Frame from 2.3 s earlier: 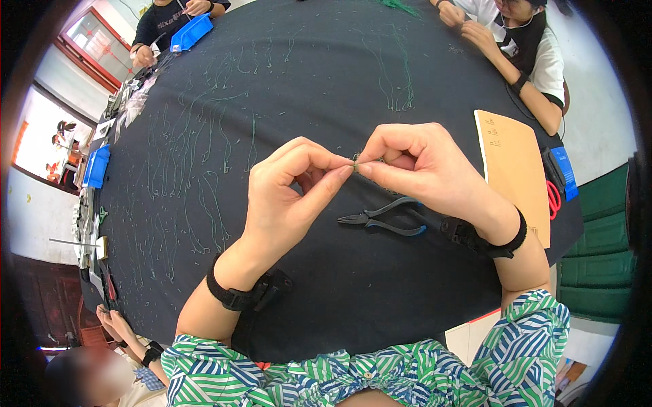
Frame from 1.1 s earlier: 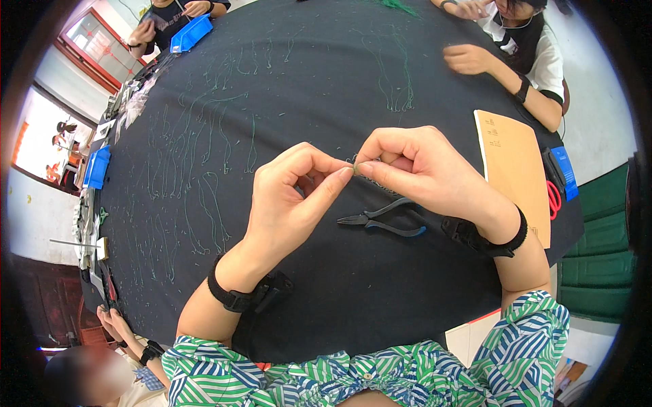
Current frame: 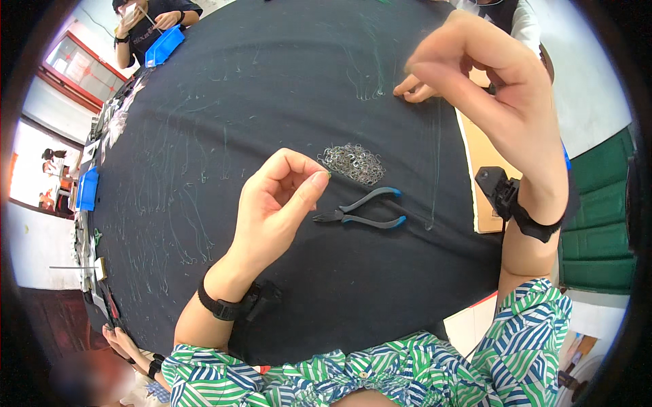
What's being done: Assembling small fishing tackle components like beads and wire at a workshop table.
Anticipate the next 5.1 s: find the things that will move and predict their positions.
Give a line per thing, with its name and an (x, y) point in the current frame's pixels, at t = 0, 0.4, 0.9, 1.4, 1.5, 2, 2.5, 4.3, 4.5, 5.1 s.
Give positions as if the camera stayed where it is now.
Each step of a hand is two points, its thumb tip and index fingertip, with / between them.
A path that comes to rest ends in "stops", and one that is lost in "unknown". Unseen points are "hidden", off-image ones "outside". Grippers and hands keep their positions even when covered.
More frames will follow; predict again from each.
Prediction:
thin green fishing line with metal end fittings: (392, 97) (375, 114) (369, 145) (379, 143) (380, 149) (330, 179) (329, 180) (325, 178) (323, 173) (321, 159)
left hand: (323, 178)/(321, 178) (331, 184)/(330, 181) (345, 210)/(343, 217) (329, 187)/(329, 191) (326, 184)/(327, 188) (316, 177)/(318, 180) (310, 173)/(316, 178) (312, 170)/(316, 173) (312, 169)/(316, 171) (307, 164)/(316, 164)
right hand: (426, 69)/(422, 68) (409, 91)/(410, 87) (377, 102)/(371, 98) (393, 82)/(393, 72) (398, 83)/(391, 67) (347, 181)/(348, 176) (348, 180)/(353, 171) (343, 179)/(340, 172) (342, 172)/(339, 167) (329, 157)/(334, 155)

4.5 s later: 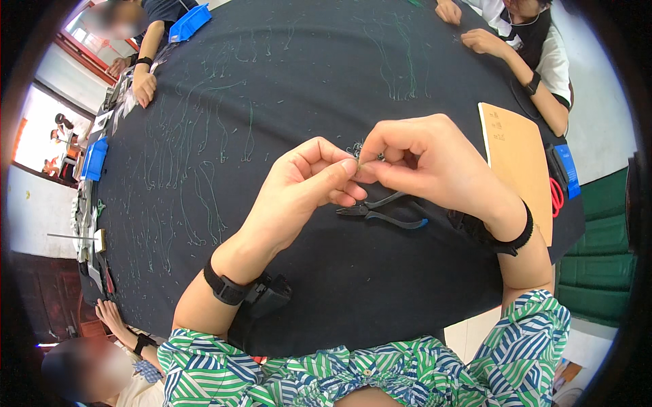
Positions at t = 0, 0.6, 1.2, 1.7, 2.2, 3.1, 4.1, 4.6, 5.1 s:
thin green fishing line with metal end fittings: (359, 165) (358, 151) (354, 151) (351, 152) (351, 153) (357, 157) (428, 140) (371, 157) (370, 156)
left hand: (348, 160)/(351, 163) (344, 154)/(352, 155) (348, 158)/(351, 157) (349, 160)/(349, 157) (348, 162)/(345, 162) (350, 163)/(348, 164) (376, 151)/(373, 155) (290, 194)/(291, 195) (332, 186)/(333, 191)
right hand: (377, 166)/(375, 161) (367, 150)/(371, 150) (362, 152)/(366, 154) (361, 154)/(367, 156) (369, 152)/(369, 145) (371, 158)/(364, 144) (476, 127)/(485, 123) (464, 124)/(473, 125) (445, 78)/(412, 98)

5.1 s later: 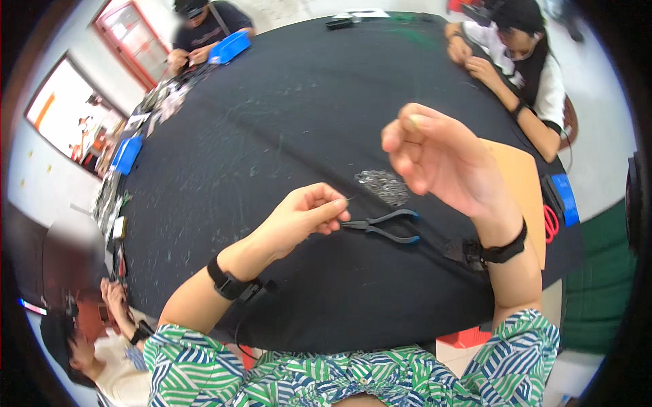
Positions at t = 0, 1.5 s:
thin green fishing line with metal end fittings: (372, 175) (377, 145)
left hand: (343, 201)/(344, 206) (368, 153)/(381, 148)
right hand: (422, 115)/(399, 130) (386, 151)/(381, 148)

